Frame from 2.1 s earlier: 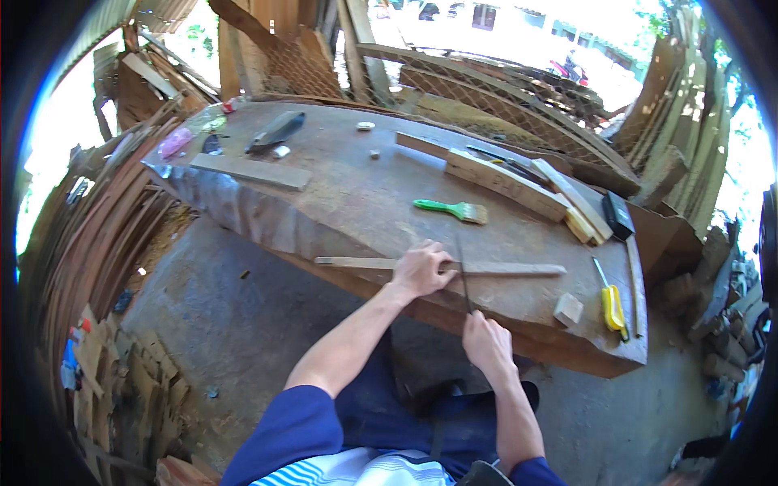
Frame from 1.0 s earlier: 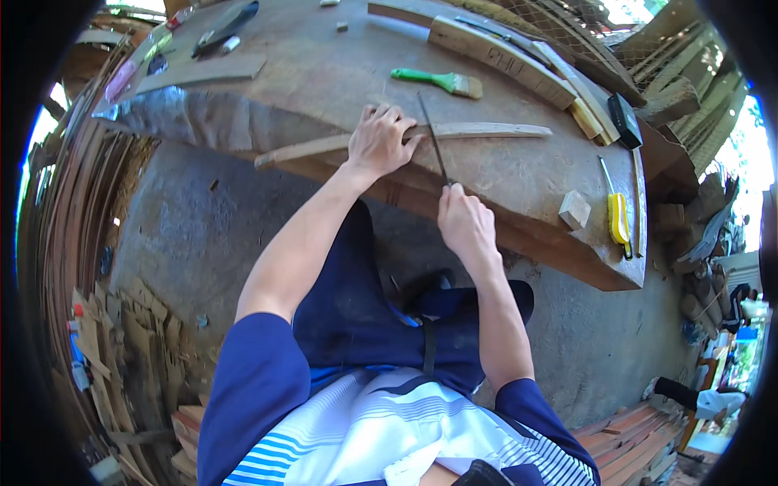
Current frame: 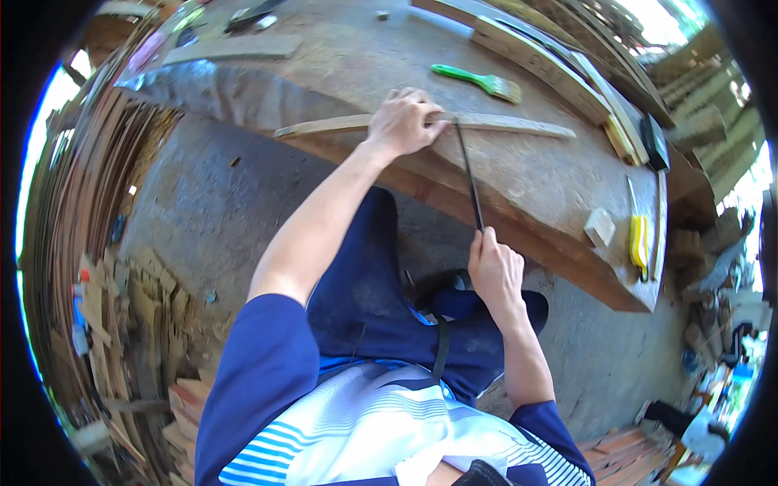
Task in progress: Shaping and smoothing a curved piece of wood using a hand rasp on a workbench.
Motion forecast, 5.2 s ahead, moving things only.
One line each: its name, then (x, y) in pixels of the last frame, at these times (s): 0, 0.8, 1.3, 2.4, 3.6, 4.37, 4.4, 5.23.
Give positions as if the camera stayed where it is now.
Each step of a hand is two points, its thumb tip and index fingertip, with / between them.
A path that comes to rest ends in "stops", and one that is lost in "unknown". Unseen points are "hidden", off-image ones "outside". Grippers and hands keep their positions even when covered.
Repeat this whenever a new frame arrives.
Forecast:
thin hand saw blade with wrapped handle: (473, 194) (470, 194) (495, 198) (469, 143) (471, 164) (473, 148) (472, 141) (472, 158)
long wooden strip: (419, 120) (439, 120) (440, 134) stops
left hand: (445, 123)/(437, 111) (453, 127)/(443, 113) (455, 136)/(449, 131) (454, 143)/(449, 129) (455, 135)/(456, 120) stops
right hand: (477, 236)/(484, 245) (469, 239)/(474, 249) (486, 247)/(491, 250) (469, 181)/(474, 195) (461, 202)/(470, 217) (470, 185)/(477, 197) (469, 173)/(477, 185) (472, 195)/(477, 209)

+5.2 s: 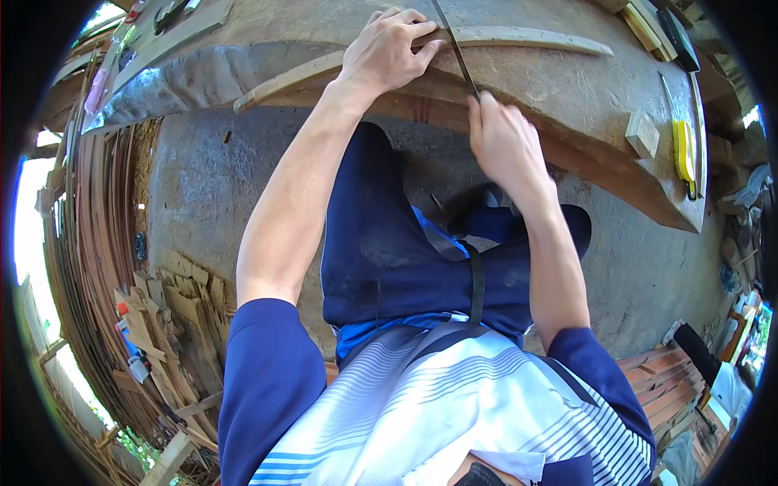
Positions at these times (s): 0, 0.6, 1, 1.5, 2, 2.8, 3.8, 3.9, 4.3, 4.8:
thin hand saw blade with wrapped handle: (462, 63) (478, 72) (442, 41) (451, 41) (448, 45) (443, 46) (455, 44) (462, 91) (459, 73) (478, 88)
long wooden strip: (419, 40) (396, 27) (411, 28) (415, 38) (416, 34) (408, 24) (427, 32) (414, 31) (418, 36) (425, 50)
left hand: (437, 41)/(432, 24) (420, 25)/(414, 9) (421, 35)/(418, 19) (435, 41)/(428, 27) (432, 37)/(430, 23) (415, 24)/(411, 10) (437, 36)/(432, 22) (432, 34)/(426, 20) (439, 33)/(432, 19) (457, 53)/(452, 36)
right hand: (472, 107)/(484, 124) (497, 115)/(505, 133) (448, 81)/(459, 100) (461, 85)/(473, 103) (459, 88)/(470, 107) (455, 80)/(464, 101) (457, 82)/(465, 98) (469, 140)/(477, 155) (467, 122)/(475, 137) (476, 141)/(487, 157)

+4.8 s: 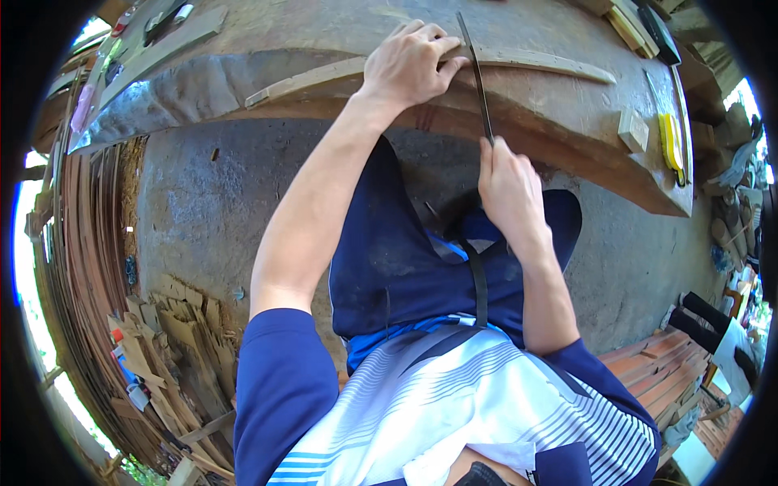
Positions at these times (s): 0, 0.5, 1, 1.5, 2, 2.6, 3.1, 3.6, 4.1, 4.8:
thin hand saw blade with wrapped handle: (481, 92) (486, 83) (550, 111) (543, 165) (486, 217) (384, 266) (412, 182) (455, 158) (452, 149) (522, 158)
long wooden strip: (428, 56) (412, 45) (393, 46) (361, 296) (347, 350) (368, 312) (388, 228) (377, 215) (232, 62) (389, 41)
left hand: (460, 59)/(454, 42) (441, 40)/(433, 28) (418, 48)/(402, 22) (320, 283)/(302, 223) (297, 344)/(331, 291) (342, 326)/(366, 274) (377, 237)/(389, 195) (363, 203)/(356, 168) unknown
right hand: (483, 143)/(492, 159) (496, 134)/(500, 154) (552, 179)/(545, 185) (545, 219)/(547, 231) (523, 305)/(518, 298) (481, 341)/(485, 344) (481, 278)/(483, 297) (487, 247)/(492, 263) (482, 227)/(491, 243) (533, 220)/(524, 242)

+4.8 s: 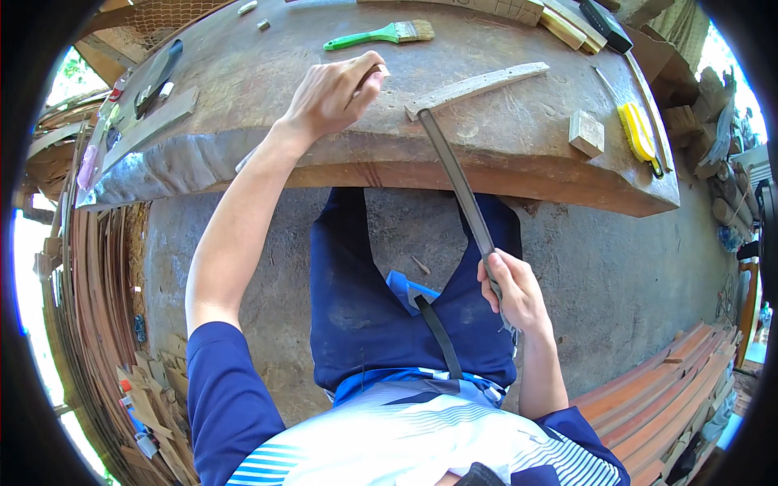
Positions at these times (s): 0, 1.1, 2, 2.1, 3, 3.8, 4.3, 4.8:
thin hand saw blade with wrapped handle: (466, 197) (453, 179) (460, 199) (466, 193) (543, 146) (443, 124) (395, 73) (389, 72)
long wooden strip: (316, 112) (315, 112) (323, 105) (329, 99) (319, 101) (320, 112) (317, 116) (322, 111)
left hand: (381, 72)/(376, 70) (367, 145)/(380, 114) (354, 68)/(338, 86) (361, 70)/(346, 84) (367, 118)/(357, 98) (366, 72)/(347, 86) (354, 79)/(332, 95) (356, 85)/(341, 90)
right hand: (486, 258)/(483, 282) (474, 236)/(464, 261) (475, 257)/(472, 278) (478, 261)/(475, 281) (532, 211)/(533, 224) (465, 178)/(479, 188) (412, 112)/(416, 90) (430, 122)/(428, 104)

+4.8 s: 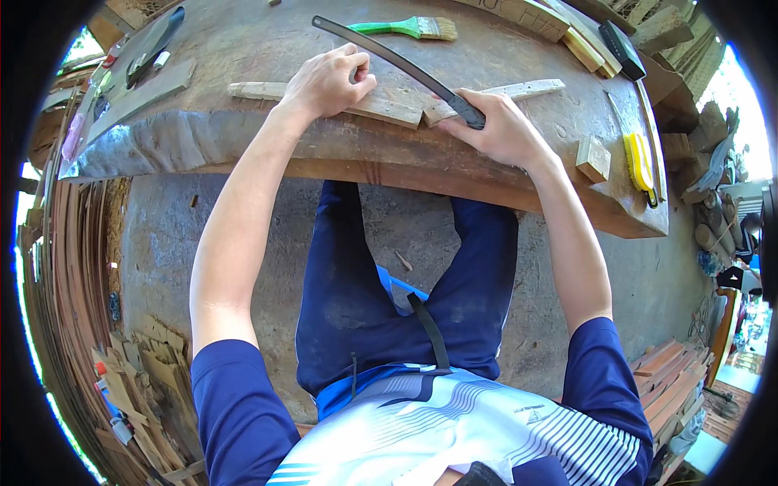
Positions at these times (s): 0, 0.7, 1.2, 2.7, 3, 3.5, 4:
thin hand saw blade with wrapped handle: (407, 67) (419, 60) (421, 96) (418, 139) (419, 135) (432, 140) (422, 140)
left hand: (368, 75)/(351, 78) (372, 82)/(357, 73) (351, 26)/(342, 40) (382, 62)/(343, 55) (381, 58)/(341, 56) (381, 43)/(344, 49) (377, 54)/(341, 53)
right hand: (443, 125)/(442, 106) (447, 120)/(442, 100) (455, 148)/(467, 165) (443, 206)/(449, 207) (444, 210)/(450, 207) (445, 197)/(458, 208) (438, 205)/(451, 214)

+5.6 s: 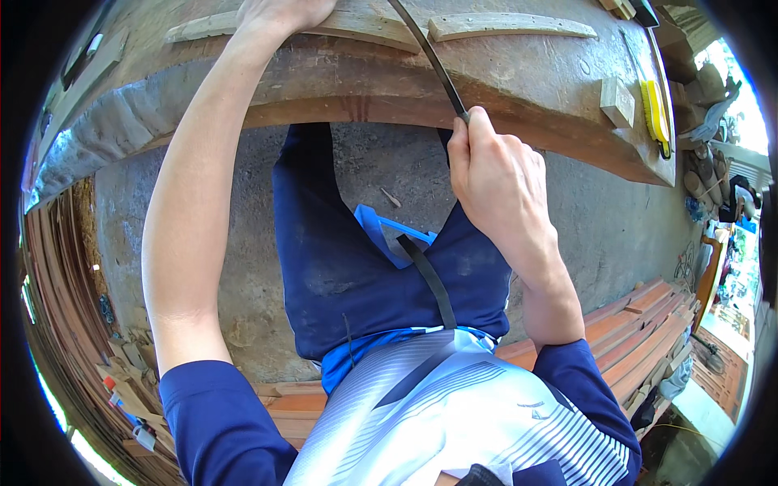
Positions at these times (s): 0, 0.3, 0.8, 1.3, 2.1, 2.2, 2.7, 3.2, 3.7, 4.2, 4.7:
thin hand saw blade with wrapped handle: (435, 63) (431, 58) (429, 59) (434, 57) (434, 54) (430, 54) (436, 58) (436, 57) (431, 58) (542, 168) outside
long wooden strip: (295, 21) (294, 21) (293, 25) (300, 25) (301, 23) (298, 24) (301, 26) (308, 30) (306, 28) (305, 28) (299, 34)
right hand: (458, 126)/(473, 146) (450, 112)/(468, 132) (448, 113)/(467, 135) (454, 108)/(471, 129) (453, 102)/(470, 123) (448, 102)/(468, 123) (453, 108)/(472, 127) (460, 110)/(473, 128) (448, 110)/(466, 131) (546, 252)/(547, 263) (497, 22)/(496, 24)

